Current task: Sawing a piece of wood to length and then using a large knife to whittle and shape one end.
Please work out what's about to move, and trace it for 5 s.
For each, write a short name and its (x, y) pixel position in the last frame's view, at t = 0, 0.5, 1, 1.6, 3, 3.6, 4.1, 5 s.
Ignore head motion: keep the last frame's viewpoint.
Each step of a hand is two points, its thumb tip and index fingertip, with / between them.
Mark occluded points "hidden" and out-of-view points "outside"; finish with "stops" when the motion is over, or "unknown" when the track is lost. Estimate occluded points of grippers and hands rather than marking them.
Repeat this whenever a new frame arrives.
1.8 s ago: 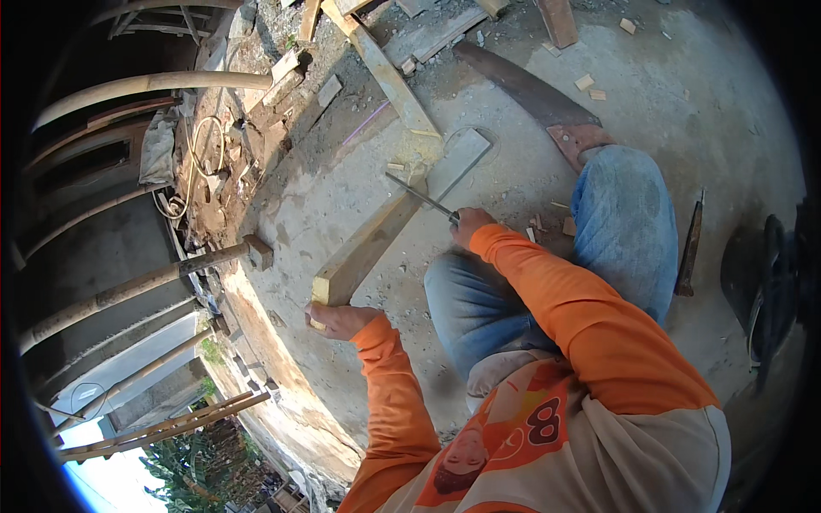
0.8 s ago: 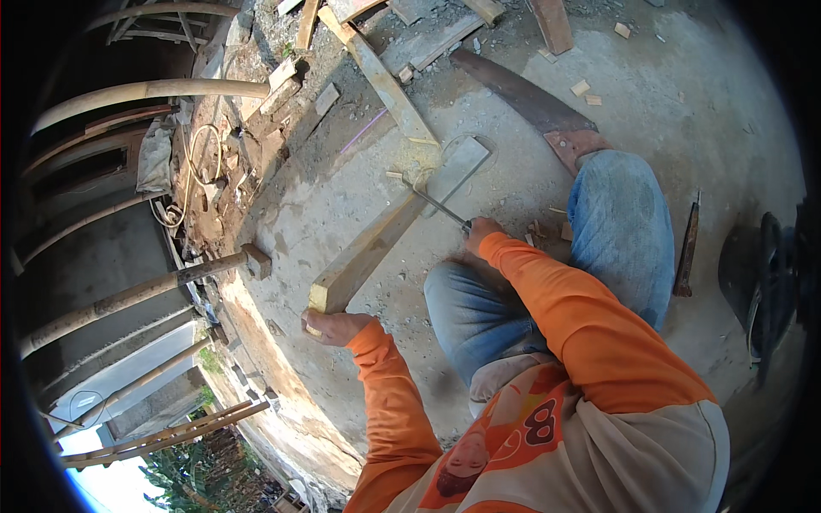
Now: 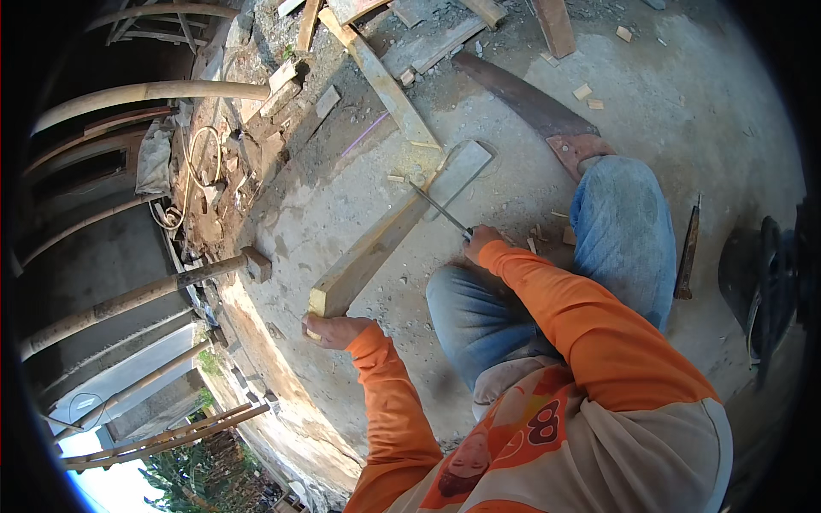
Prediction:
yellowish wooden stick with a tapered end: (368, 253) (358, 266) (362, 266) (366, 260) (361, 265) (363, 263) stops
large knife with a black handle: (444, 212) (373, 258) (412, 226) (433, 215) (401, 233) (391, 232) (388, 236) (406, 217)
left hand: (303, 321)/(305, 316) (301, 328)/(305, 323) (304, 330)/(308, 321) (304, 325)/(306, 319) (278, 318)/(295, 304) (280, 319)/(297, 305) (280, 320)/(298, 304) (277, 312)/(294, 297)
right hand: (447, 248)/(456, 245) (426, 267)/(432, 258) (445, 256)/(452, 249) (448, 250)/(454, 245) (439, 260)/(442, 246) (425, 261)/(431, 252) (431, 258)/(437, 250) (435, 248)/(441, 241)

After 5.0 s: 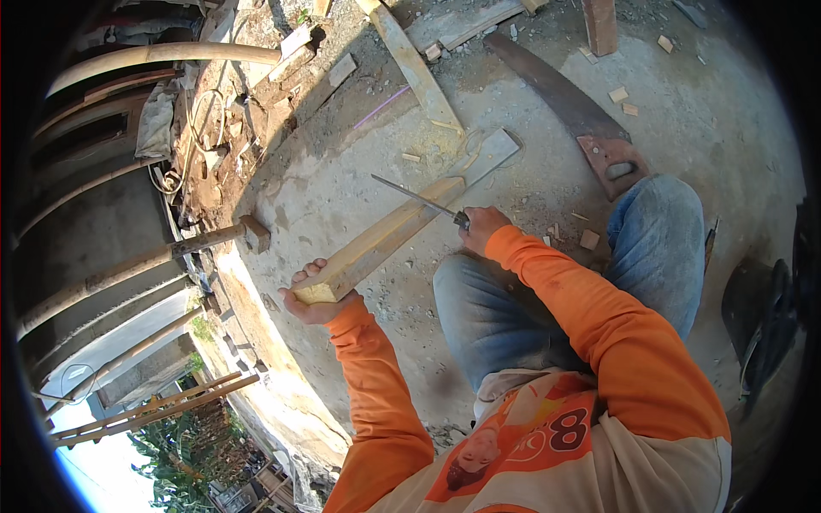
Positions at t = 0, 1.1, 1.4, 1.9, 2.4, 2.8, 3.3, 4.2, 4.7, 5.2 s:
large knife with a black handle: (425, 201) (432, 202) (411, 213) (406, 221) (393, 243) (420, 217) (406, 223) (392, 215) (416, 194) (383, 234)

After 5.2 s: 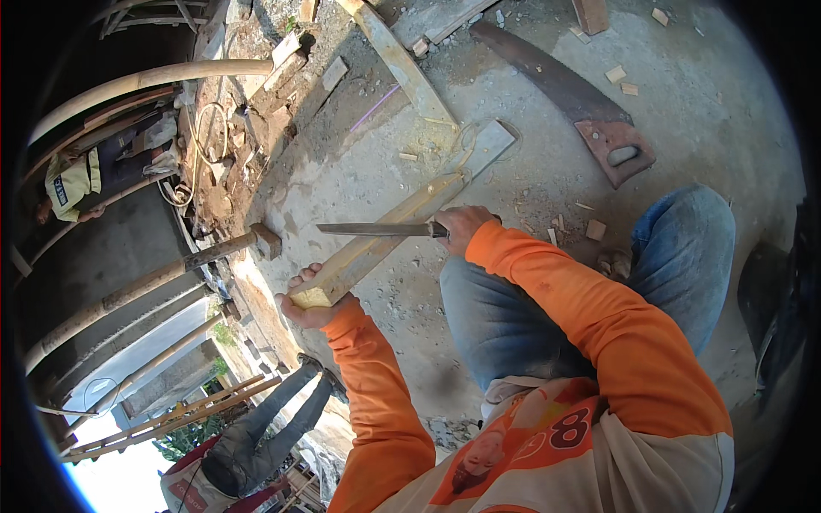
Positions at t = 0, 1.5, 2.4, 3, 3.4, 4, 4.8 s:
yellowish wooden stick with a tapered end: (376, 242) (388, 229) (377, 234) (376, 234) (384, 227) (377, 226) (377, 227)
large knife with a black handle: (390, 230) (467, 175) (423, 196) (442, 189) (479, 174) (441, 190) (475, 177)
right hand: (456, 224)/(461, 212) (491, 202)/(498, 199) (474, 215)/(480, 209) (486, 216)/(492, 210) (492, 204)/(500, 202) (485, 217)/(489, 211) (493, 212)/(499, 210)

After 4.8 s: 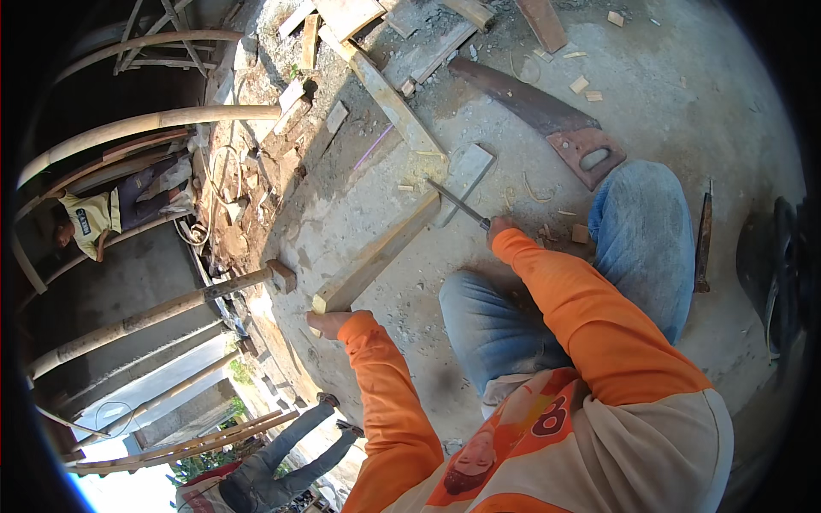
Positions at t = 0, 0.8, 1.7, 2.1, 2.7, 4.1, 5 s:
yellowish wooden stick with a tapered end: (376, 255) (462, 269) (363, 237) (373, 270) (383, 273) (390, 269) (393, 261)
large knife with a black handle: (462, 205) (451, 122) (427, 133) (418, 218) (407, 237) (371, 280) (421, 215)
left hand: (305, 313)/(321, 308) (492, 390)/(465, 349) (305, 258)/(298, 268) (338, 303)/(337, 316) (335, 311)/(338, 310) (334, 318)/(344, 315) (329, 311)/(339, 306)
right hand: (481, 235)/(487, 233) (440, 156)/(452, 168) (444, 183)/(465, 171) (456, 248)/(464, 231) (445, 267)/(449, 252) (432, 278)/(432, 264) (460, 240)/(462, 229)

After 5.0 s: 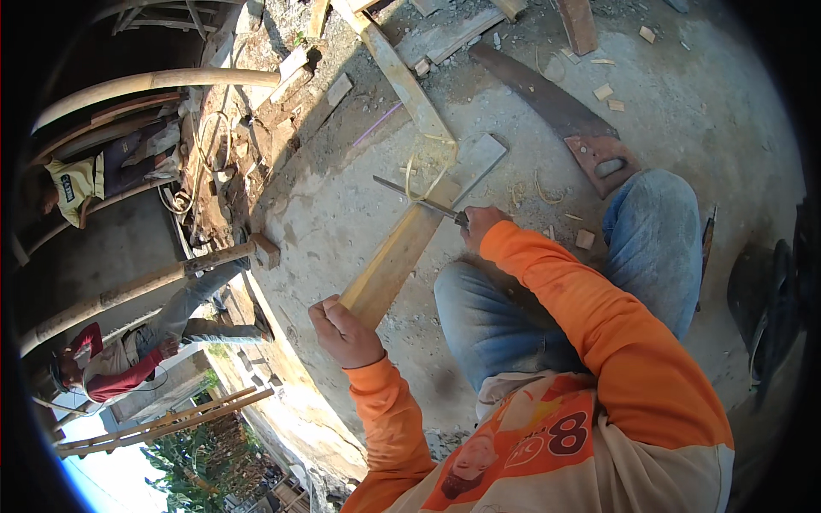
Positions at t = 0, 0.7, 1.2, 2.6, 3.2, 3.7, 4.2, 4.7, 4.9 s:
yellowish wooden stick with a tapered end: (400, 253) (399, 255) (401, 254) (395, 252) (390, 248) (397, 262) (392, 271) (394, 269) (386, 267)
large knife with a black handle: (426, 201) (419, 205) (396, 231) (472, 189) (467, 192) (351, 309) (368, 290) (422, 225) (355, 313)
left hand: (326, 305)/(336, 299) (332, 309)/(340, 304) (334, 313)/(343, 307) (329, 310)/(318, 301) (318, 294)/(313, 294) (331, 327)/(329, 319) (339, 333)/(342, 330) (340, 333)/(341, 329) (327, 331)/(330, 327)
right hand: (465, 232)/(468, 220) (459, 235)/(463, 224) (446, 246)/(446, 232) (489, 223)/(500, 223) (487, 222)/(496, 221) (419, 311)/(425, 292) (428, 308)/(436, 290) (454, 259)/(465, 249) (433, 299)/(439, 284)

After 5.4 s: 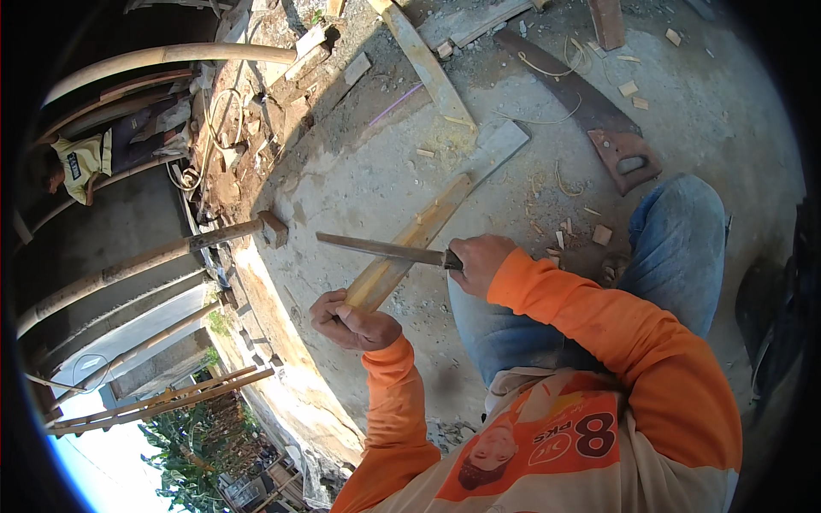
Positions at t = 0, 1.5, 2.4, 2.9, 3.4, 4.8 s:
large knife with a black handle: (398, 251) (439, 204) (395, 272) (472, 190) (447, 205) (485, 189)
left hand: (338, 312)/(340, 302) (334, 311)/(336, 302) (324, 319)/(328, 309) (328, 318)/(333, 306) (324, 320)/(328, 311) (323, 325)/(330, 314)
right hand: (458, 265)/(467, 255) (482, 227)/(489, 220) (461, 250)/(465, 241) (506, 215)/(511, 209) (486, 235)/(492, 227) (512, 222)/(520, 219)

